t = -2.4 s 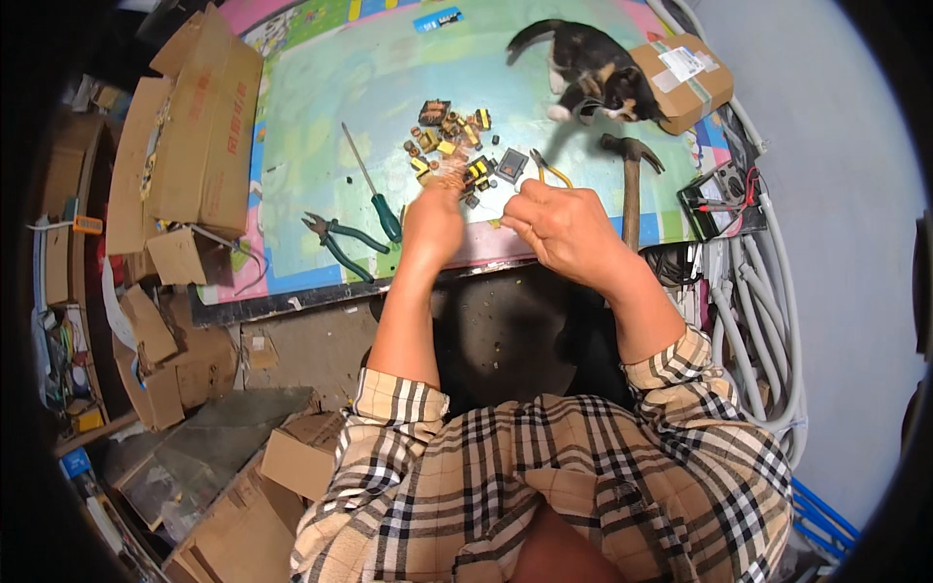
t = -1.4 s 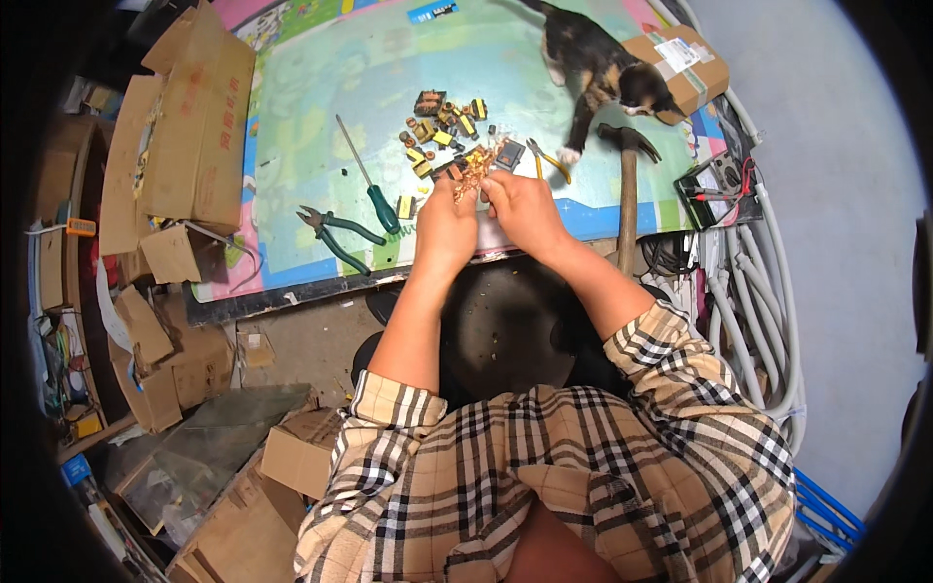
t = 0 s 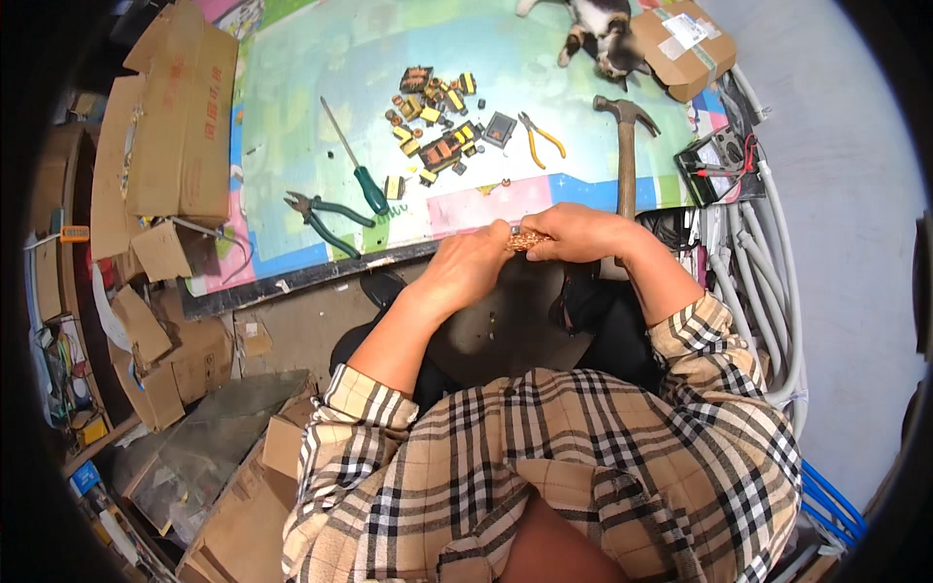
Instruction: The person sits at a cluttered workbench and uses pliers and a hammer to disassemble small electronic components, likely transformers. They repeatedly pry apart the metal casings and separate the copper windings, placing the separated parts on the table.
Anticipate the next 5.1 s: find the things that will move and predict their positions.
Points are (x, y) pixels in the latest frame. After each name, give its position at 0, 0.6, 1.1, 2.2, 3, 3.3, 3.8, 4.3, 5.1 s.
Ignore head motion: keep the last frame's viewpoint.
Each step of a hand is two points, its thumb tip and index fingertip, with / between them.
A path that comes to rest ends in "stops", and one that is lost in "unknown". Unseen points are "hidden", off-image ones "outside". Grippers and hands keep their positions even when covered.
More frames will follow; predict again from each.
tangled copper wire bundle: (525, 239) (523, 119) (542, 26) stops
tiny copper-wound coil component: (506, 182) (506, 182) (506, 182) (480, 177) (475, 164) (488, 154) (479, 163) (478, 162) (501, 173)
left hand: (504, 252)/(497, 240) (467, 181)/(426, 127) (441, 176)/(431, 161) (452, 172)/(441, 172) (461, 165)/(461, 165) (444, 152)/(446, 155) (468, 165)/(463, 159) (469, 171)/(465, 171) (405, 152)/(403, 152)
right hand: (533, 257)/(535, 244) (543, 155)/(545, 156) (597, 88)/(606, 96) (490, 179)/(493, 167) (480, 177)/(478, 165) (492, 165)/(495, 152) (487, 173)/(487, 160) (485, 169)/(481, 152) (506, 175)/(499, 155)

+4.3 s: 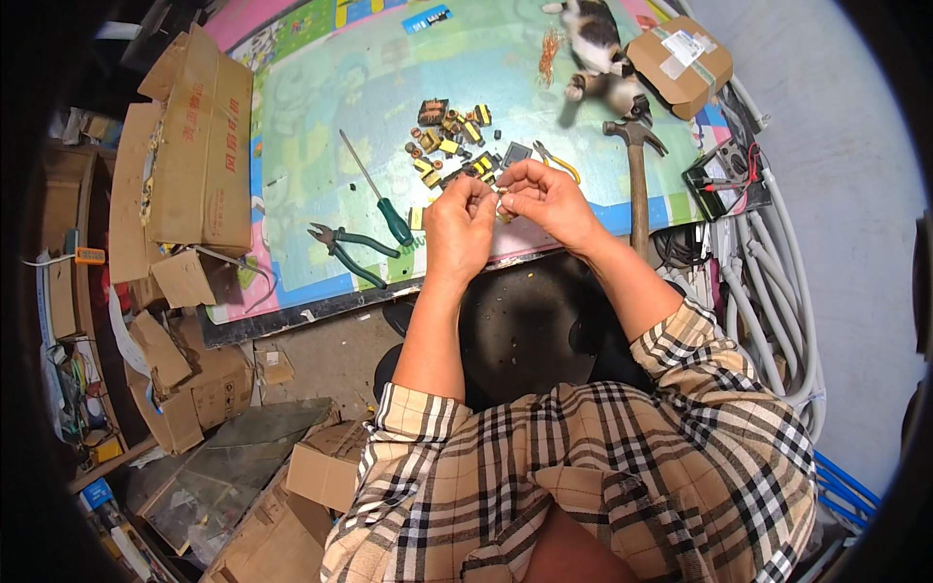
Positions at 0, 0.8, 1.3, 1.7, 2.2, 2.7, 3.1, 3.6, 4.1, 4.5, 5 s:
tiny copper-wound coil component: (499, 194) (521, 204) (510, 209) (506, 184) (512, 180) (518, 170) (504, 198) (500, 204) (497, 197) (495, 192) (491, 190)
left hand: (489, 202)/(485, 202) (429, 186)/(426, 185) (429, 170)/(438, 170) (458, 180)/(460, 184) (408, 175)/(411, 179) (456, 182)/(452, 186) (496, 207)/(492, 205) (489, 210)/(482, 223) (487, 197)/(481, 211) (483, 190)/(488, 200) (477, 184)/(485, 188)
right hand: (505, 200)/(501, 184) (525, 206)/(518, 186) (511, 206)/(498, 202) (511, 187)/(509, 198) (521, 182)/(525, 187) (524, 175)/(523, 187) (507, 201)/(509, 197) (508, 208)/(511, 207) (505, 204)/(509, 202) (504, 196)/(501, 196) (504, 198)/(505, 195)

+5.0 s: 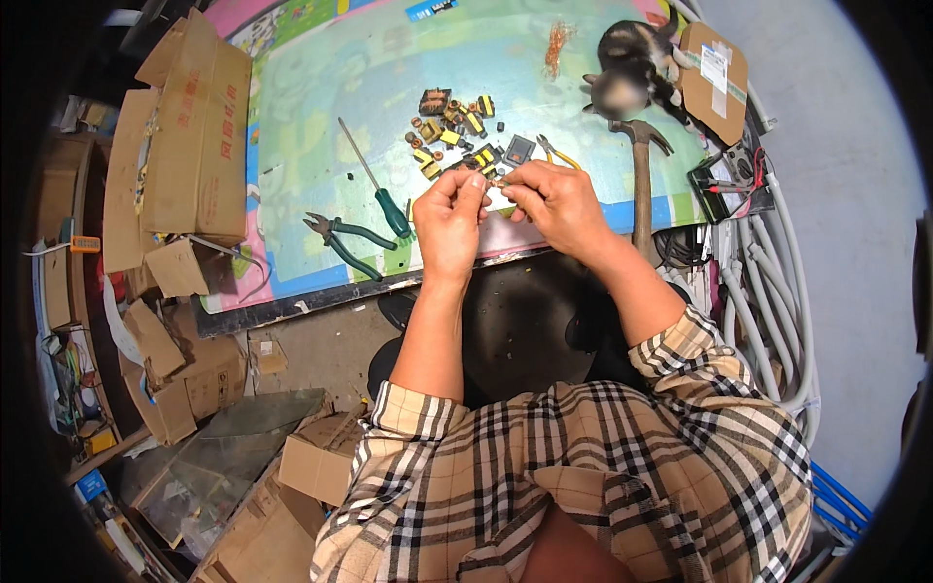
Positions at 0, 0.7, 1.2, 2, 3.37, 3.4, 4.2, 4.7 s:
tiny copper-wound coil component: (494, 184) (505, 182) (501, 187) (500, 189) (481, 188) (479, 188) (467, 186) (499, 183)
left hand: (479, 176)/(487, 182) (490, 180)/(490, 157) (489, 191)/(493, 183) (492, 192)/(487, 195) (477, 182)/(475, 188) (471, 180)/(470, 187) (459, 177)/(464, 181) (489, 186)/(490, 191)
right hand: (507, 192)/(508, 189) (513, 185)/(514, 193) (508, 188)/(508, 200) (506, 190)/(507, 195) (533, 175)/(537, 172) (538, 171)/(542, 168) (528, 184)/(528, 192) (511, 190)/(515, 189)

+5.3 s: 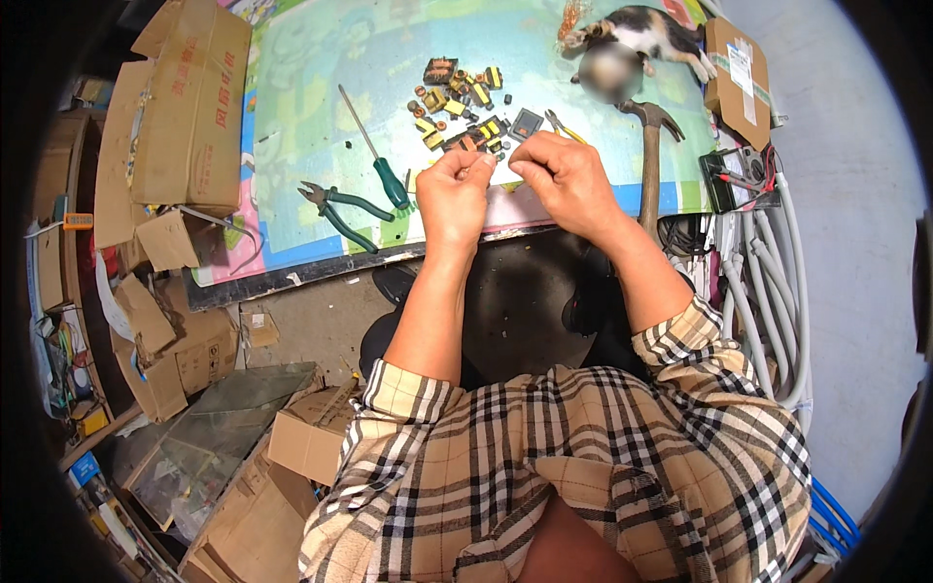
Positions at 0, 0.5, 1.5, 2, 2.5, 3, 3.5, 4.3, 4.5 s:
tiny copper-wound coil component: (497, 157) (499, 171) (500, 161) (510, 163) (493, 162) (511, 150) (520, 154) (532, 148) (536, 144)
left hand: (490, 158)/(489, 164) (490, 166)/(480, 175) (493, 164)/(489, 169) (497, 164)/(490, 170) (496, 162)/(491, 167) (503, 157)/(504, 151) (511, 160)/(510, 160) (500, 151)/(499, 150) (472, 144)/(472, 145)
right hand: (520, 166)/(521, 162) (512, 172)/(515, 168) (524, 156)/(531, 155) (529, 156)/(531, 152) (511, 165)/(514, 162) (528, 143)/(524, 145) (529, 155)/(524, 149) (539, 150)/(533, 146) (543, 146)/(540, 141)

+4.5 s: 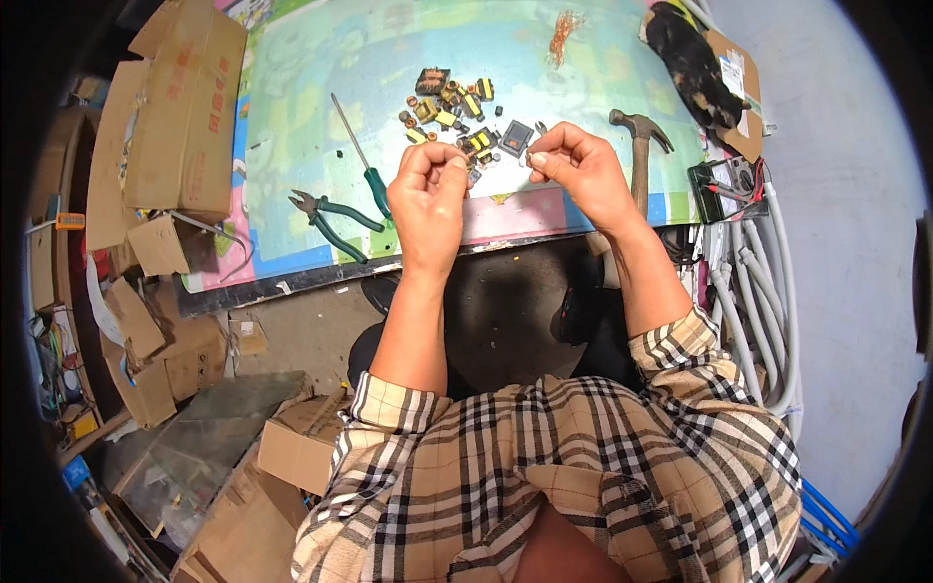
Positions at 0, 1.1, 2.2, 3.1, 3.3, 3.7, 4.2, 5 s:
tiny copper-wound coil component: (528, 157) (512, 183) (521, 178) (521, 173) (518, 174) (528, 178) stops
left hand: (465, 157)/(464, 157) (504, 180)/(503, 180) (505, 182)/(508, 177) (515, 176)/(512, 175) (514, 177)/(512, 173) (520, 191)/(521, 183) (514, 188)/(511, 180) (514, 182)/(515, 183)
right hand: (534, 160)/(531, 154) (520, 182)/(521, 175) (531, 172)/(528, 172) (528, 169)/(523, 165) (526, 169)/(519, 164) (536, 167)/(530, 168) stops

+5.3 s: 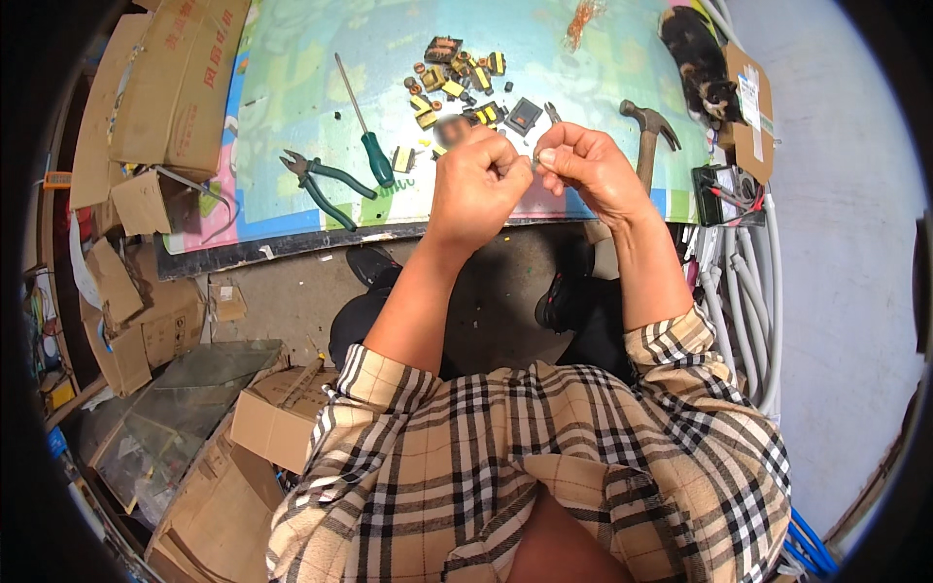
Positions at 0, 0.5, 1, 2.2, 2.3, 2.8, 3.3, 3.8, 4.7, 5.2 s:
tiny copper-wound coil component: (535, 160) (543, 150) (559, 142) hidden hidden (526, 148) (514, 146) (515, 151) (522, 159) (497, 149)
left hand: (525, 167)/(507, 179) (510, 162)/(509, 148) (424, 119)/(432, 123) (459, 118)/(459, 146) (463, 119)/(461, 146) (495, 151)/(495, 143) (497, 145)/(495, 145) (504, 156)/(503, 155) (511, 158)/(516, 157) (483, 148)/(480, 147)
right hand: (543, 152)/(540, 151) (548, 144)/(543, 145) (564, 137)/(558, 143) (504, 168)/(486, 164) (510, 174)/(497, 167) (538, 147)/(528, 142) (535, 144)/(528, 139) (537, 144)/(535, 140) (557, 147)/(553, 147) (574, 130)/(571, 114)

